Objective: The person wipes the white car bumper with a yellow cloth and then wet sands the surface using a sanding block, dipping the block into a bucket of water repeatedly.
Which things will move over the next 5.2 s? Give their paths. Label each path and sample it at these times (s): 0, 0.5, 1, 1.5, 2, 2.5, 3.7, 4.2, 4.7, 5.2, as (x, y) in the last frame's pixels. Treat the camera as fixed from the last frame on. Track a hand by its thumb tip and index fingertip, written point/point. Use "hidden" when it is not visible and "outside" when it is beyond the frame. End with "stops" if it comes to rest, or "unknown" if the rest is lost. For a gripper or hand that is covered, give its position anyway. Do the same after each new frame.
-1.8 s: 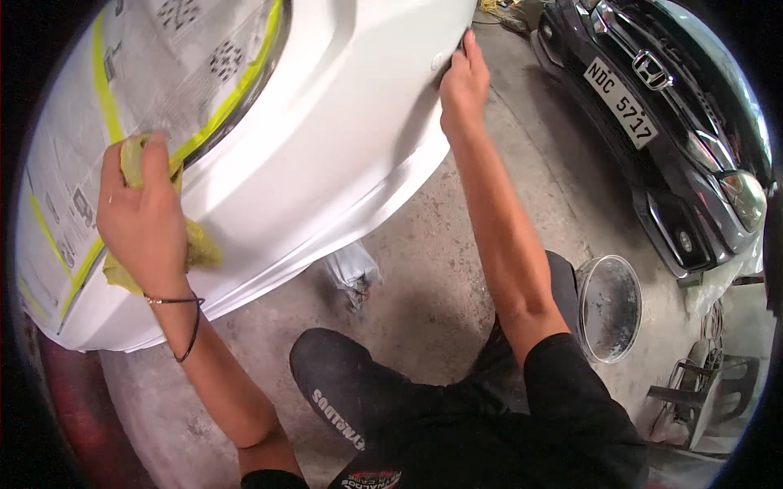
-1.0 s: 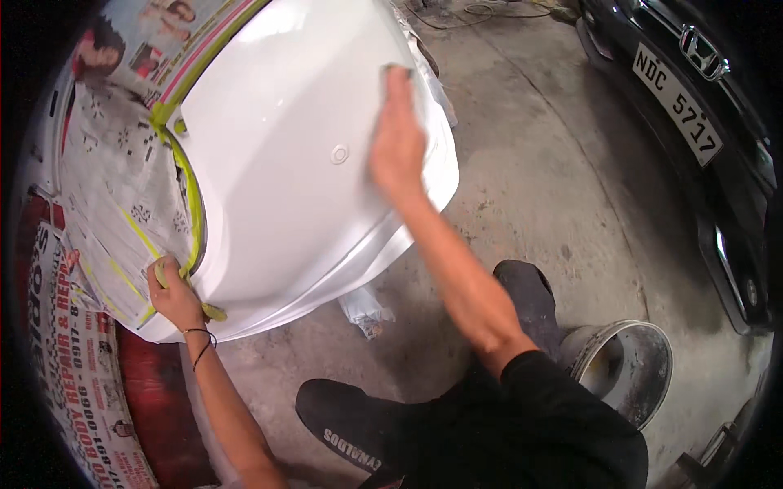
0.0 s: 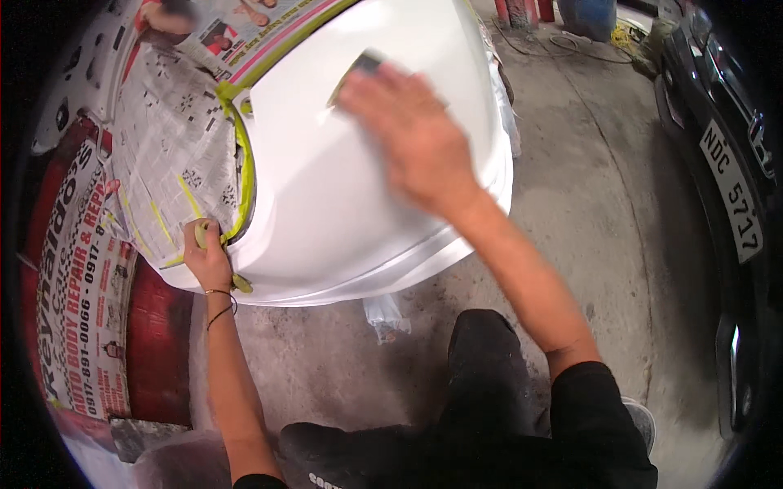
yellow cloth: (206, 240) (212, 232) (210, 235) (221, 225) (222, 228) (219, 225) (240, 284) (355, 396) (391, 399) (279, 196)
dark sanding block: (358, 76) outside outside (364, 26) (291, 129) (281, 85) (328, 234) (350, 290) (373, 341) (296, 270)
left hand: (210, 221)/(211, 222) (219, 215)/(218, 217) (217, 215)/(215, 218) (226, 208)/(223, 209) (226, 213)/(225, 214) (223, 209)/(220, 209) (207, 263)/(216, 248) (328, 362)/(362, 357) (333, 356)/(345, 336) (307, 261)/(281, 271)
right hand: (394, 126)/(348, 88) outside outside (385, 60)/(353, 22) (321, 165)/(281, 137) (312, 122)/(269, 92) (348, 256)/(318, 256) (338, 325)/(314, 321) (404, 347)/(391, 348) (281, 185)/(253, 185)

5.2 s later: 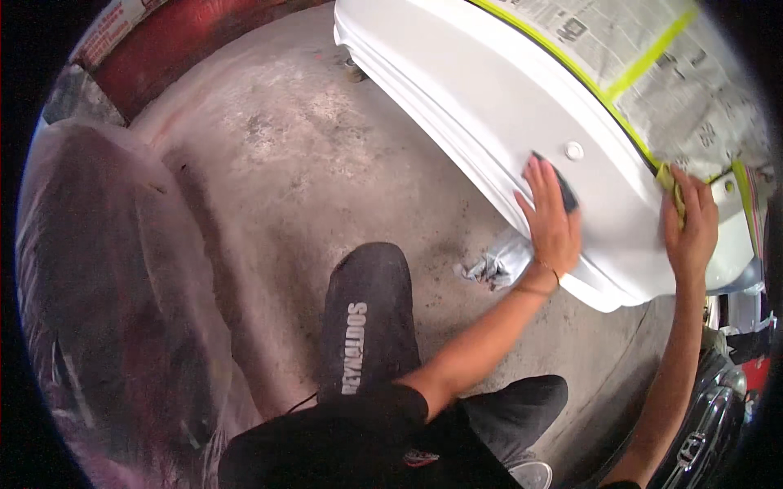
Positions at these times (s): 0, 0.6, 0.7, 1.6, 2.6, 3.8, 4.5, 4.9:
yellow cloth: (672, 189) (680, 203) (682, 207) (675, 197) (618, 355) outside (588, 390) (445, 352)
dark sanding block: (557, 183) (506, 95) (508, 97) (463, 120) (525, 184) (629, 293) (585, 277) (483, 364)
white plastic bucket: (529, 474) (529, 474) (529, 474) (529, 474) (529, 474) (528, 466) (568, 451) (568, 451)
left hand: (579, 198)/(541, 159) (537, 115)/(495, 75) (531, 115)/(489, 76) (478, 110)/(442, 99) (541, 203)/(519, 161) (614, 294)/(634, 297) (574, 308)/(587, 275) (464, 334)/(476, 344)
right hand: (680, 193)/(681, 163) (683, 201)/(686, 176) (685, 207)/(690, 182) (677, 197)/(679, 169) (616, 352)/(623, 355) (565, 482)/(566, 487) (579, 388)/(582, 383) (511, 351)/(513, 338)

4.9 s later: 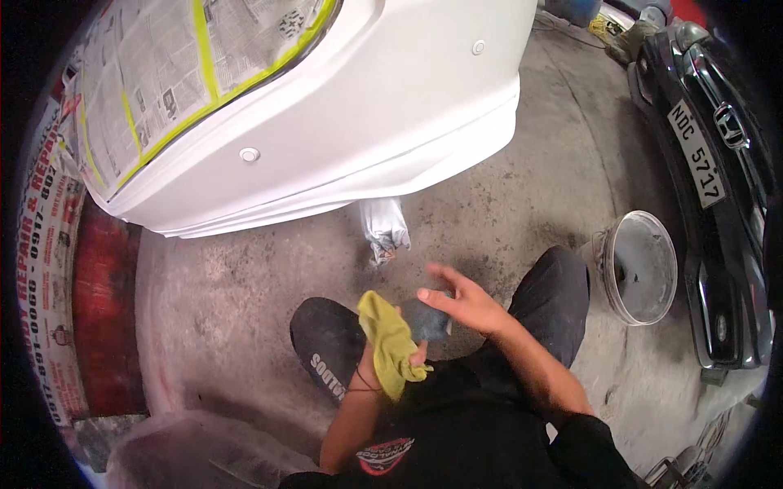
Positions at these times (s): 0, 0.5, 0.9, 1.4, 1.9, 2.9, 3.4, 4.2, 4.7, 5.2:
yellow cloth: (390, 342) (375, 324) (382, 318) (427, 309) (301, 79) outside outside outside outside outside
dark sanding block: (427, 319) (506, 110) (471, 104) (486, 100) (593, 196) (650, 177) (604, 197) (626, 189) (532, 84) (497, 73)
white plastic bucket: (634, 268) (634, 268) (634, 268) (634, 268) (634, 268) (621, 209) (629, 185) stops
left hand: (385, 317)/(410, 309) (357, 297)/(382, 289) (366, 300)/(388, 301) (412, 301)/(428, 299) (334, 128)/(311, 96) outside outside outside outside outside
right hand: (422, 293)/(426, 273) (493, 107)/(496, 107) (458, 98)/(480, 92) (494, 87)/(507, 76) (602, 186)/(608, 190) (651, 163)/(650, 174) (605, 217)/(604, 207) (636, 180)/(630, 183) (548, 73)/(534, 75) (509, 63)/(498, 67)

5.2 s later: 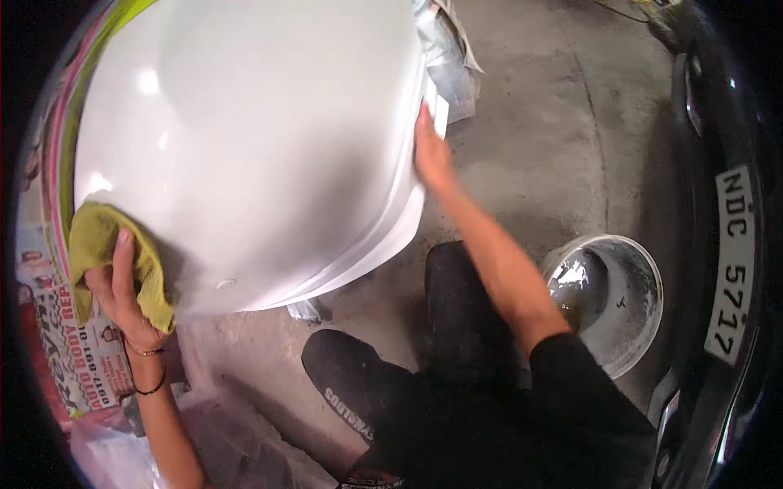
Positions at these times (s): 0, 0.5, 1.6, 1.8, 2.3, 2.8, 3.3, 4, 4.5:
dark sanding block: (420, 125) (410, 90) outside outside outside outside (168, 26) (141, 67) (227, 75)
left hand: (166, 272)/(123, 218) (157, 282)/(114, 239) (174, 261)/(134, 217) (169, 273)/(128, 230) (173, 267)/(134, 225) (181, 264)/(136, 204) (152, 261)/(109, 223) (138, 269)/(98, 251) (159, 262)/(116, 226)
right hand: (430, 113)/(431, 106) (406, 98)/(415, 81) outside (332, 22)/outside (383, 7)/outside (282, 22)/outside (149, 106)/outside (133, 135)/(145, 33) (235, 150)/(260, 57)

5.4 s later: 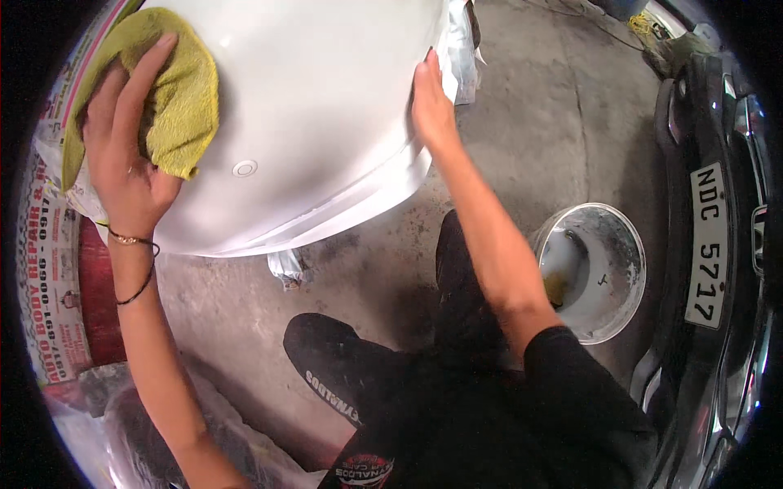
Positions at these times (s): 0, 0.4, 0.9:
right hand: (410, 75)/(429, 59) (413, 85)/(424, 78) (421, 83)/(432, 64)

